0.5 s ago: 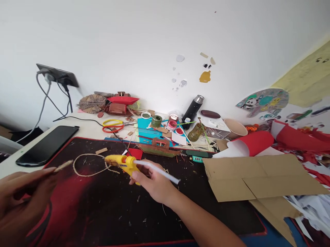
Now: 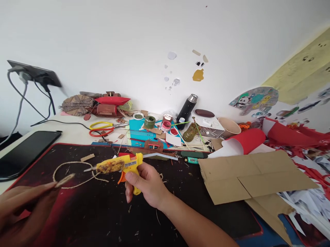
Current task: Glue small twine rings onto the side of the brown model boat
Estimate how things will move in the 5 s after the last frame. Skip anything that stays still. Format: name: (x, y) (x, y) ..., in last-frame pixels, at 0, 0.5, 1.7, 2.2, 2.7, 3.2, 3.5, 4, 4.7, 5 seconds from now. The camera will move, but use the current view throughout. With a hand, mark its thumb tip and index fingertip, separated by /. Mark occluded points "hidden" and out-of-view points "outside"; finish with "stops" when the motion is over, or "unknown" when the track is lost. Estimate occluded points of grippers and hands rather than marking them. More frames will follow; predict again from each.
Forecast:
yellow hot glue gun: (124, 165) (129, 162) (133, 162) (131, 166) (129, 168) stops
small twine ring: hidden (92, 176) hidden (97, 171) stops
right hand: (125, 173)/(127, 177) (119, 173)/(124, 178) (129, 168)/(131, 182) (127, 173)/(135, 188) (125, 175)/(135, 189) (126, 176)/(137, 189) (125, 176)/(137, 190) stops

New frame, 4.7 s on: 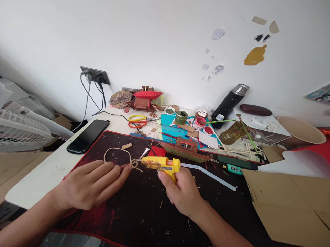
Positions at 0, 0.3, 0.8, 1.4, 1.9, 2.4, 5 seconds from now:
yellow hot glue gun: (162, 165) (163, 165) (163, 165) (163, 165) (163, 165) (162, 165) (176, 156)
right hand: (158, 171)/(170, 191) (158, 171)/(170, 192) (159, 171)/(172, 192) (159, 173)/(173, 188) (160, 173)/(174, 187) (160, 173)/(173, 187) (182, 172)/(161, 157)

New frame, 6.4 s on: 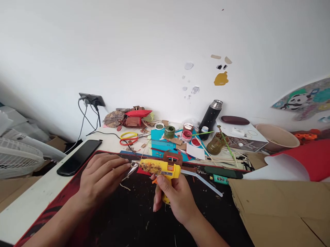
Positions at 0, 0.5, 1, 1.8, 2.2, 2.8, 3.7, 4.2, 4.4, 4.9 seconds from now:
yellow hot glue gun: (161, 169) (148, 167) (150, 171) (149, 171) (150, 171) (151, 171) (150, 172) (148, 175) stops
small twine ring: (134, 165) (125, 167) (128, 171) stops
left hand: (124, 167)/(130, 168) (111, 175)/(123, 171) (111, 176)/(124, 175) (113, 179)/(126, 177) (112, 178)/(124, 177) stops
right hand: (157, 174)/(149, 182) (145, 172)/(153, 193) (147, 176)/(158, 198) (146, 176)/(155, 197) (147, 176)/(158, 197) (148, 177)/(159, 195) (147, 178)/(160, 193) (145, 182)/(157, 197) stops

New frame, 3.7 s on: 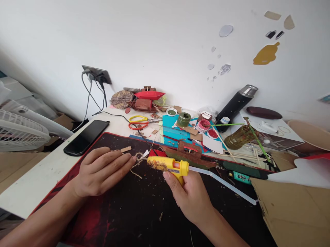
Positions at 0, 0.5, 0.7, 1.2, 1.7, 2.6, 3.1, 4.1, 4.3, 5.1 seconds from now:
yellow hot glue gun: (169, 165) (167, 168) (167, 168) (167, 168) (168, 168) (168, 168) (168, 166) (119, 209) (117, 210) (125, 220)
small twine ring: (139, 157) (140, 158) (141, 158) (140, 158) (140, 158) (140, 158) (138, 156) (120, 154) (135, 157) (181, 178)
left hand: (124, 163)/(134, 161) (124, 163)/(137, 163) (124, 164)/(136, 164) (124, 163)/(136, 163) (124, 163)/(136, 162) (124, 164)/(137, 163) (123, 162)/(133, 161) (111, 155)/(112, 155) (131, 158)/(127, 159) (184, 178)/(174, 179)
right hand: (164, 170)/(178, 188) (161, 174)/(173, 191) (161, 174)/(174, 191) (162, 174)/(174, 191) (163, 173)/(174, 190) (164, 174)/(176, 192) (163, 173)/(176, 190) (130, 205)/(130, 195) (123, 216)/(126, 194) (186, 182)/(184, 180)

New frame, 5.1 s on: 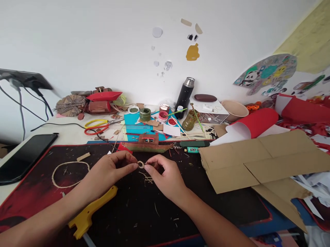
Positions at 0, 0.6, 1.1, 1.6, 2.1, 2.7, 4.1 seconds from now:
small twine ring: (141, 165) (142, 163) (144, 164) (145, 155) (147, 150) stops
left hand: (140, 163)/(136, 168) (142, 163)/(137, 167) (144, 163)/(139, 166) (144, 155)/(140, 158) (144, 149)/(141, 152) (146, 148)/(142, 150) (145, 146)/(142, 149)
right hand: (146, 166)/(145, 166) (147, 165)/(146, 165) (148, 164)/(147, 166) (156, 155)/(155, 159) (161, 152)/(160, 157) (153, 163)/(146, 157) (150, 161)/(148, 149)

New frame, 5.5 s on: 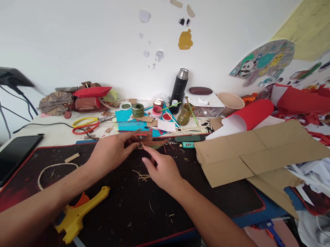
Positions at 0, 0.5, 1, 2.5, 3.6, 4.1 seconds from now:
left hand: (137, 142)/(133, 143) (136, 143)/(133, 142) (129, 147)/(133, 144) (127, 154)/(141, 146) (124, 163)/(137, 157) (104, 170)/(115, 164)
right hand: (144, 159)/(142, 146) (142, 160)/(140, 148) (146, 157)/(142, 146) (144, 158)/(140, 147) (156, 149)/(150, 146) (165, 142)/(161, 145)

